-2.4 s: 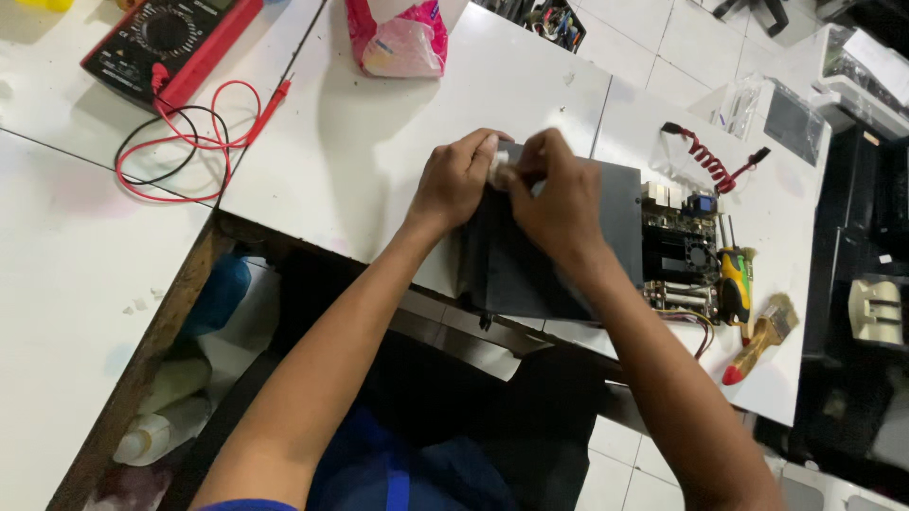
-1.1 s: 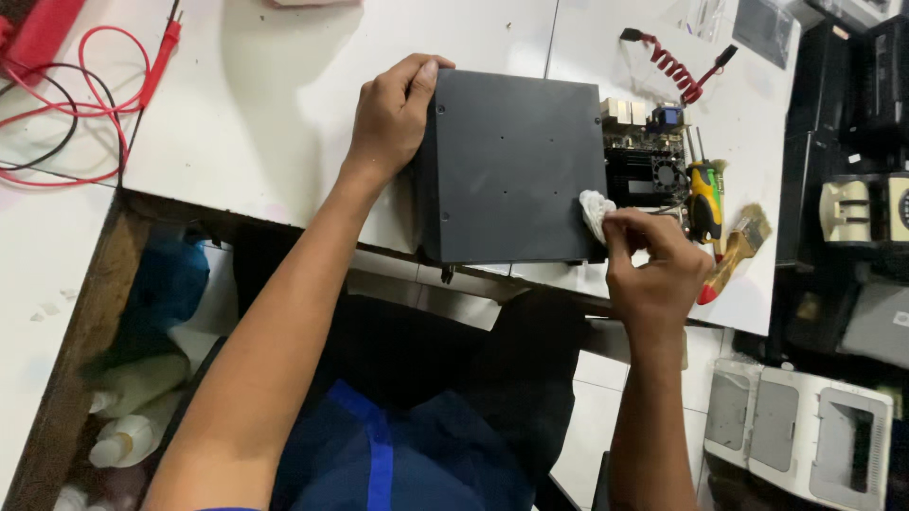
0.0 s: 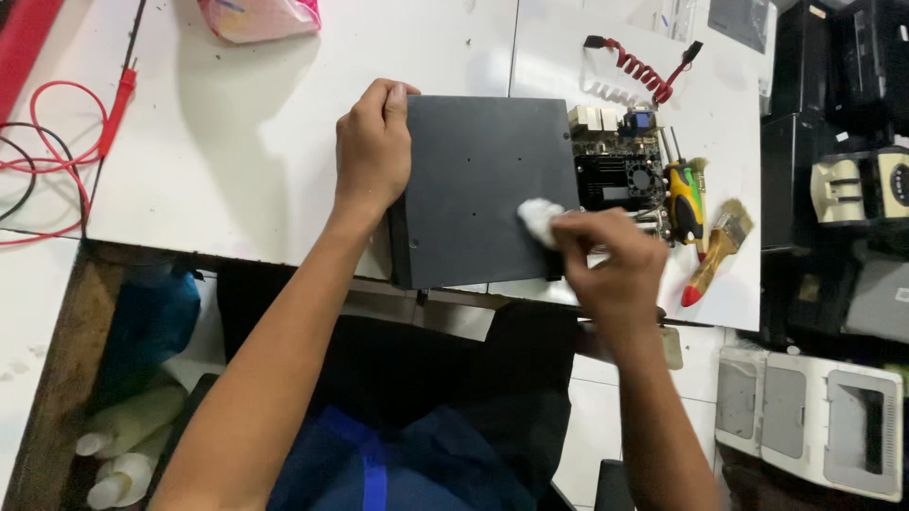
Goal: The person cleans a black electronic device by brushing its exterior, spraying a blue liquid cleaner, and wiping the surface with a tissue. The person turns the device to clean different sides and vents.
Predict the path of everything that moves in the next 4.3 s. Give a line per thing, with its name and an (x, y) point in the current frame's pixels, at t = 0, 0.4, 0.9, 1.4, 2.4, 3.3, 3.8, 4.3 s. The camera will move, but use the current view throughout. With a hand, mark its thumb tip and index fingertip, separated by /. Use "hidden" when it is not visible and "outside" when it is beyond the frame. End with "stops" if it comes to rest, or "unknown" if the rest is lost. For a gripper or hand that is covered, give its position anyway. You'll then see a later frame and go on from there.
black computer case: (483, 190) (484, 193) (484, 192) (481, 193) (486, 190) (484, 193) (481, 194) (470, 207)
small wadded white tissue: (540, 219) (489, 262) (495, 266) (507, 244) (543, 253) (608, 258) (550, 150) (556, 172)
right hand: (546, 238)/(543, 235) (511, 265)/(505, 266) (514, 277)/(503, 278) (522, 257)/(514, 256) (554, 270)/(546, 265) (609, 284)/(606, 269) (564, 170)/(558, 157) (571, 184)/(567, 185)

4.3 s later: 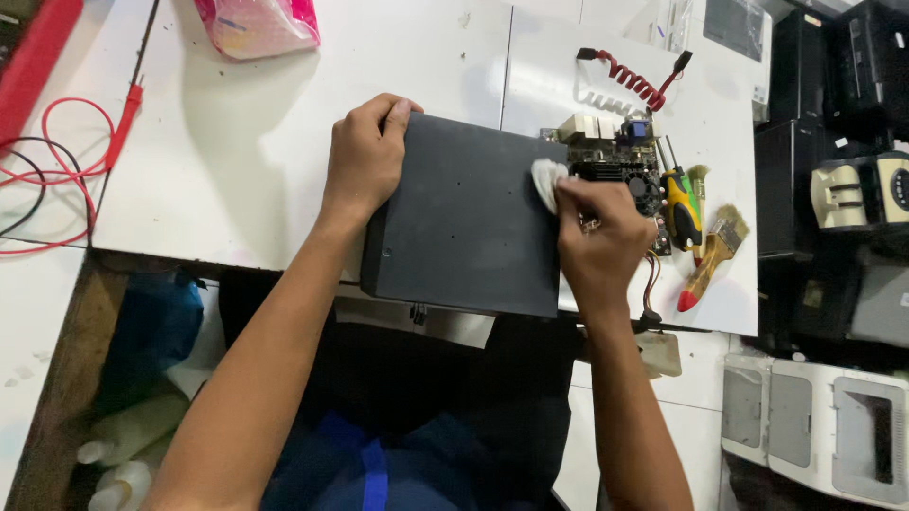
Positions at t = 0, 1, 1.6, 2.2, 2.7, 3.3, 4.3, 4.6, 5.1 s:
small wadded white tissue: (548, 180) (478, 257) (495, 225) (493, 247) (513, 255) (435, 104) (691, 199) (713, 143) (685, 160)
left hand: (399, 110)/(420, 127) (397, 110)/(418, 126) (396, 109)/(416, 125) (392, 109)/(416, 121) (386, 110)/(411, 123) (388, 118)/(416, 114) (382, 114)/(406, 112) (394, 114)/(403, 91) (432, 196)/(369, 148)
right hand: (564, 191)/(559, 192) (513, 254)/(506, 260) (511, 238)/(504, 247) (499, 269)/(494, 265) (537, 267)/(531, 269) (461, 117)/(451, 112) (682, 225)/(696, 203) (723, 153)/(719, 130) (554, 282)/(566, 268)

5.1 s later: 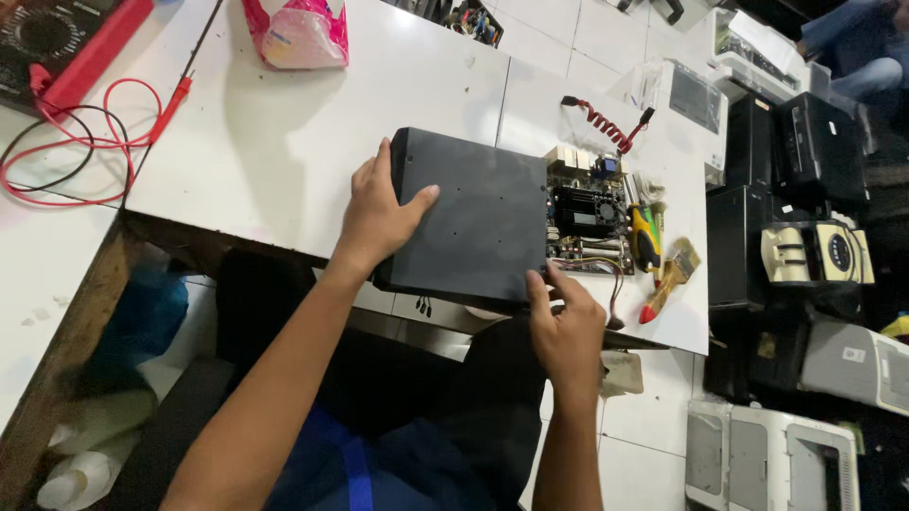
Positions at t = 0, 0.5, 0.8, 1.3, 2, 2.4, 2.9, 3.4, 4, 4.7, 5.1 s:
black computer case: (466, 220) (465, 231) (472, 257) (426, 330) (325, 302) (206, 216) (237, 214) (365, 170) (403, 188) (414, 185) (416, 186)
spray bottle of blue cleaner: outside outside outside outside outside outside outside (506, 390) (448, 402) (448, 357) (457, 363)
left hand: (434, 198)/(382, 154) (407, 246)/(324, 132) (393, 260)/(330, 158) (371, 295)/(362, 238) (213, 241)/(237, 234) (48, 214)/(125, 216) (72, 162)/(159, 168) (334, 72)/(361, 140) (369, 96)/(377, 160) (368, 95)/(384, 149) (367, 95)/(386, 141)
right hand: (535, 281)/(545, 272) (538, 319)/(565, 292) (567, 340)/(582, 313) (522, 343)/(526, 308) outside outside outside (491, 383)/(507, 329) (406, 389)/(409, 347) (392, 328)/(387, 315) (402, 328)/(396, 322)

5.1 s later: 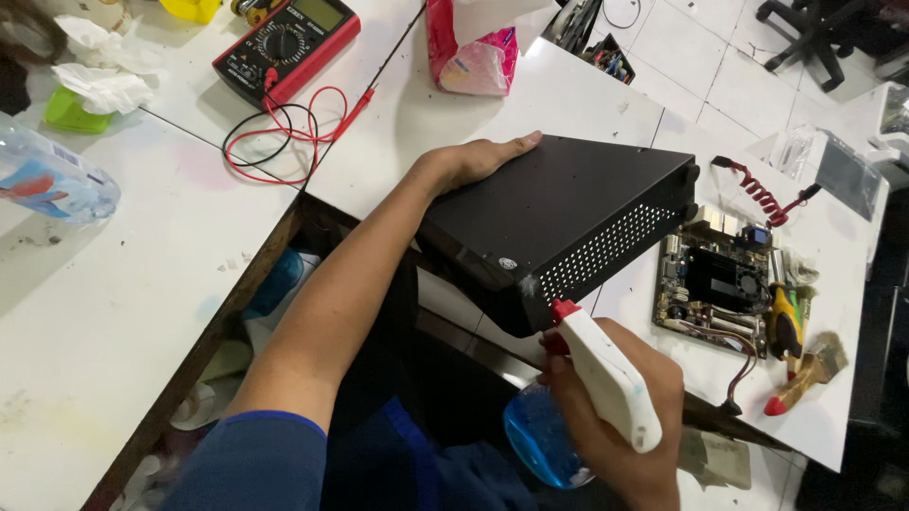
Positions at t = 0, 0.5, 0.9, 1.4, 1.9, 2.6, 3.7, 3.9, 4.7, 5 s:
black computer case: (558, 224) (550, 225) (542, 230) (538, 233) (539, 229) (541, 230) (393, 232) (360, 312) (375, 293) (384, 301)
spray bottle of blue cleaner: (571, 405) (600, 399) (655, 377) (670, 368) (632, 412) (616, 421) (660, 159) (522, 45) outside (412, 2)
fresh white tissue sheet: (490, 17) (490, 17) (490, 17) (490, 17) (490, 17) (490, 17) (490, 17) (490, 17) (490, 17) outside
left hand: (542, 137)/(535, 177) (541, 138)/(526, 194) (540, 142)/(526, 200) (540, 143)/(528, 200) (542, 141)/(528, 199) (542, 141)/(528, 199) (351, 173)/(404, 204) (310, 215)/(366, 255) (317, 211)/(364, 239) (323, 218)/(367, 243)
right hand: (555, 360)/(548, 352) (593, 356)/(588, 327) (658, 327)/(668, 285) (684, 313)/(682, 286) (635, 367)/(624, 340) (614, 376)/(604, 357) (688, 66)/(693, 39) outside outside (512, 31)/(518, 8)

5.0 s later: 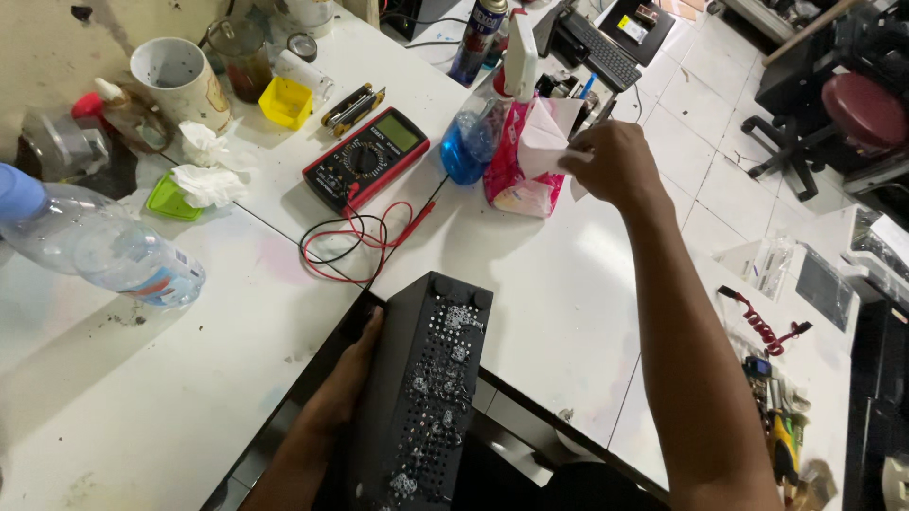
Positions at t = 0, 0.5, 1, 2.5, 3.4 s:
black computer case: (423, 397) (443, 395) (534, 441) (574, 492) (571, 496)
fresh white tissue sheet: (548, 142) (723, 106) (809, 506) outside outside
left hand: (381, 318)/(408, 334) (405, 321)/(415, 342) (501, 351)/(517, 384) (550, 396)/(558, 433) (540, 392)/(552, 432)
right hand: (560, 173)/(566, 154) (806, 92)/(809, 91) outside/(879, 468) outside/(846, 505) outside

